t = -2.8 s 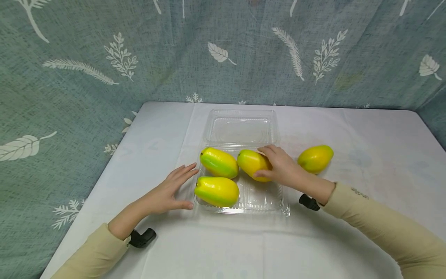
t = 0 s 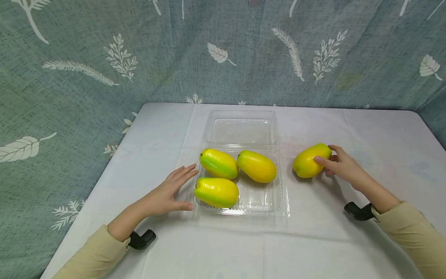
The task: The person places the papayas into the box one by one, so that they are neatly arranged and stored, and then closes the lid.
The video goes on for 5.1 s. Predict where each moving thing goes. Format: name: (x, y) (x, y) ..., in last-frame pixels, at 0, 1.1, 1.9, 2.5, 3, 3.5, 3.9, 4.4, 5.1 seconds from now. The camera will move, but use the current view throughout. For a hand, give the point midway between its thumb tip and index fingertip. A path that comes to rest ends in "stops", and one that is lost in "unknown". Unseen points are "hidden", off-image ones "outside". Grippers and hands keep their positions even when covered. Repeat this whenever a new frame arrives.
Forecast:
yellow papaya: (311, 161) (304, 164) (306, 159) (295, 157) (280, 166) (263, 180) (256, 186) (254, 192) (254, 194)
right hand: (313, 151) (302, 156) (304, 151) (292, 149) (273, 159) (254, 172) (245, 182) (242, 190) (241, 190)

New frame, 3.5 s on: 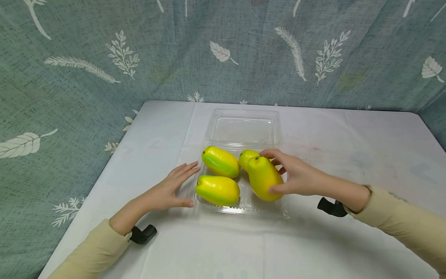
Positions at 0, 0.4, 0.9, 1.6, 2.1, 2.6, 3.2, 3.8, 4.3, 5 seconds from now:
yellow papaya: (265, 179) (257, 186) (255, 191) stops
right hand: (256, 172) (247, 181) (243, 189) (243, 189) (244, 186) (270, 130) (275, 126) (274, 133) (275, 132) (277, 123)

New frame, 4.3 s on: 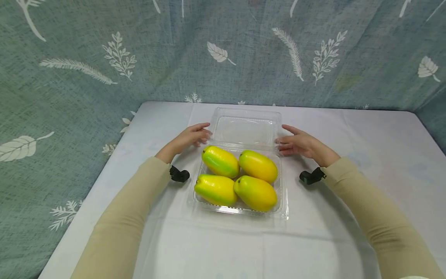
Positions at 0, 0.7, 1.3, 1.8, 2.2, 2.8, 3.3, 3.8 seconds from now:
yellow papaya: (259, 167) (259, 167) (259, 167) (259, 167) (259, 167) (259, 167) (259, 167) (258, 156)
yellow papaya: (256, 193) (256, 193) (256, 193) (256, 193) (256, 193) (256, 193) (256, 193) (257, 181)
clear plastic clamshell box: (242, 165) (243, 164) (244, 157) (243, 159) (243, 164) (239, 175) (238, 174) (240, 168)
left hand: (201, 128) (200, 124) (195, 112) (185, 105) (177, 118) (170, 156) (177, 179) (185, 181)
right hand: (273, 132) (275, 124) (283, 110) (291, 106) (298, 126) (291, 170) (285, 187) (281, 188)

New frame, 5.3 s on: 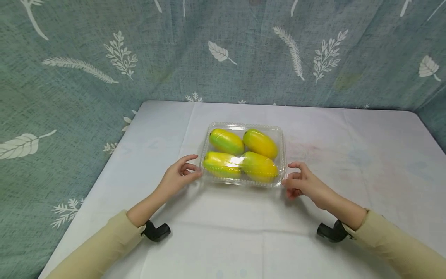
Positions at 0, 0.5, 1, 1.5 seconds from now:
yellow papaya: (261, 144) (262, 138) (263, 134) (263, 134)
yellow papaya: (259, 167) (261, 160) (262, 156) (262, 156)
clear plastic clamshell box: (243, 154) (245, 148) (247, 144) (247, 144)
right hand: (276, 174) (272, 166) (276, 161) (276, 161)

